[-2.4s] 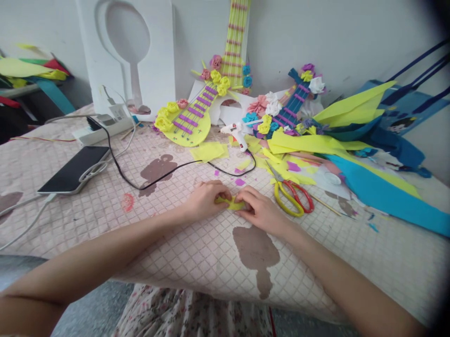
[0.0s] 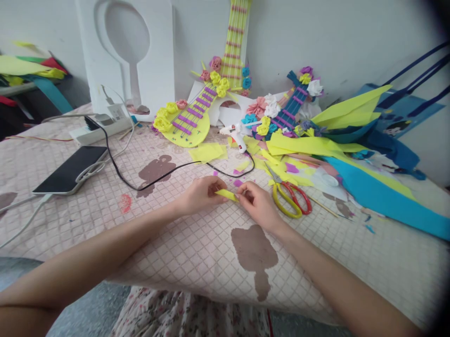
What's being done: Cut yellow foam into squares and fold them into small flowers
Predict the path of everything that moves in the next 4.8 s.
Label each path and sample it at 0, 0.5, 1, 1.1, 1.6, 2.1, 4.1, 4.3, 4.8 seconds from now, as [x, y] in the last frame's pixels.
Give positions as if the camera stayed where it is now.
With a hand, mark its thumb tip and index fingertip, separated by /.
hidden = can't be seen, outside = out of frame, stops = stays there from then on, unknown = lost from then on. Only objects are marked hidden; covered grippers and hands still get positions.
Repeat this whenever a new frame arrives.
folded yellow foam strip: [227, 195] [231, 196] [227, 196] [228, 196] [229, 197] [229, 196] hidden [276, 176] [275, 175]
scissors with yellow and red handles: [287, 194] [287, 194] [287, 194] [287, 194] [287, 194] [287, 194] [308, 186] [314, 182] [288, 196]
right hand: [238, 196]/[239, 197] [240, 193]/[237, 198] [234, 201]/[236, 204] [236, 199]/[237, 204] [234, 201]/[234, 205] [237, 198]/[235, 203] [305, 190]/[307, 181] [311, 188]/[317, 179] [290, 198]/[293, 190]

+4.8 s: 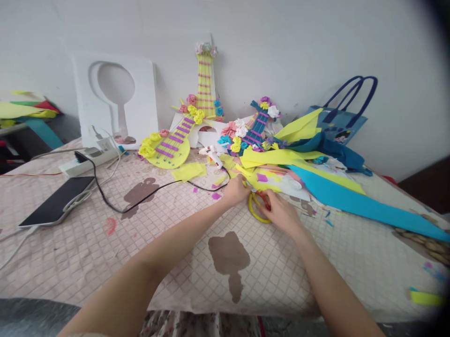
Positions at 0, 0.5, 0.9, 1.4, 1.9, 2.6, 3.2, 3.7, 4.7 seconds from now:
yellow foam square: hidden [192, 170] [184, 178] [205, 202] [199, 204] [199, 202] [201, 203] stops
left hand: [249, 187]/[246, 182] [185, 185]/[191, 180] [194, 192]/[194, 194] [185, 203]/[198, 198] [189, 204]/[197, 197] [187, 201]/[193, 195] [190, 203]/[196, 197] [186, 196]/[195, 197] [194, 210]/[193, 213]
right hand: [261, 204]/[263, 197] [246, 202]/[245, 205] [213, 206]/[208, 199] [217, 212]/[208, 209] [208, 213]/[205, 211] [210, 212]/[205, 210] [215, 214]/[207, 212] [216, 213]/[208, 209] [215, 212]/[211, 211]

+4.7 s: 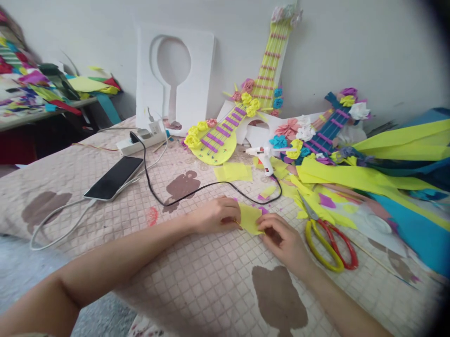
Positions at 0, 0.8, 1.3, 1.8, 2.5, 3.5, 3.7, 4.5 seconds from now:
yellow foam square: [250, 220] [248, 223] [250, 227] [252, 229] [252, 242] [252, 238] stops
left hand: [241, 226]/[239, 228] [246, 253]/[252, 235] [238, 235]/[242, 231] [243, 243]/[245, 242] [240, 249]/[240, 253] [243, 240]/[242, 243] stops
right hand: [264, 234]/[261, 232] [262, 232]/[261, 234] [262, 240]/[256, 230] [263, 242]/[260, 242] [266, 256]/[256, 258] [259, 248]/[261, 252] stops

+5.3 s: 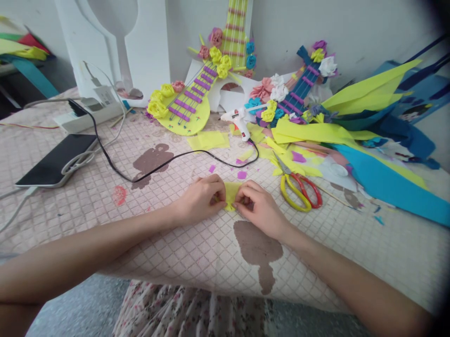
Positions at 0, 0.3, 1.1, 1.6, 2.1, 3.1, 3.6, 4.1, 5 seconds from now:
left hand: [224, 202]/[223, 202] [224, 203]/[225, 200] [224, 203]/[224, 203] [224, 202]/[224, 203] [225, 204]/[224, 203] [225, 204]/[225, 203] [228, 207]/[225, 203] [229, 222]/[224, 203] [235, 207]/[235, 211]
right hand: [237, 204]/[238, 206] [237, 204]/[236, 204] [238, 204]/[236, 202] [238, 203]/[237, 204] [239, 204]/[237, 205] [238, 203]/[237, 203] [237, 207]/[235, 205] [235, 217]/[235, 205] [235, 210]/[235, 199]

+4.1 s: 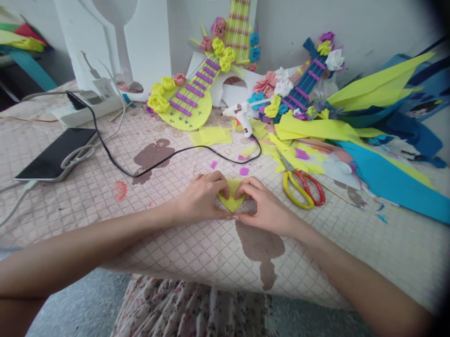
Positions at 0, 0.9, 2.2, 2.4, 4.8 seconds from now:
left hand: [231, 218]/[226, 199] [237, 204]/[237, 207] [235, 210]/[232, 196] [234, 204]/[233, 195] unknown
right hand: [237, 213]/[237, 202] [237, 206]/[237, 195] [235, 199]/[239, 189] [235, 199]/[238, 188] [245, 191]/[243, 190]

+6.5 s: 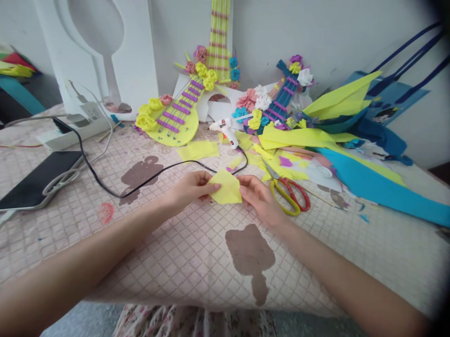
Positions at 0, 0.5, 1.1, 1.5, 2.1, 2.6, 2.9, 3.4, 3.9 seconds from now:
yellow foam square: [226, 188] [222, 199] [222, 206] [221, 203] [224, 214] [225, 211] [226, 206] [223, 196] [224, 201]
left hand: [223, 188]/[216, 189] [224, 191]/[217, 190] [227, 193]/[222, 194] [225, 186]/[221, 191] [232, 198]/[226, 201] [231, 195]/[225, 200] [226, 193]/[222, 194] [217, 186]/[215, 187] [213, 221]/[219, 209]
right hand: [239, 189]/[236, 183] [234, 197]/[237, 196] [234, 196]/[239, 197] [233, 199]/[237, 199] [232, 195]/[235, 199] [236, 189]/[235, 200] [232, 198]/[236, 200] [242, 203]/[233, 196] [237, 207]/[235, 209]

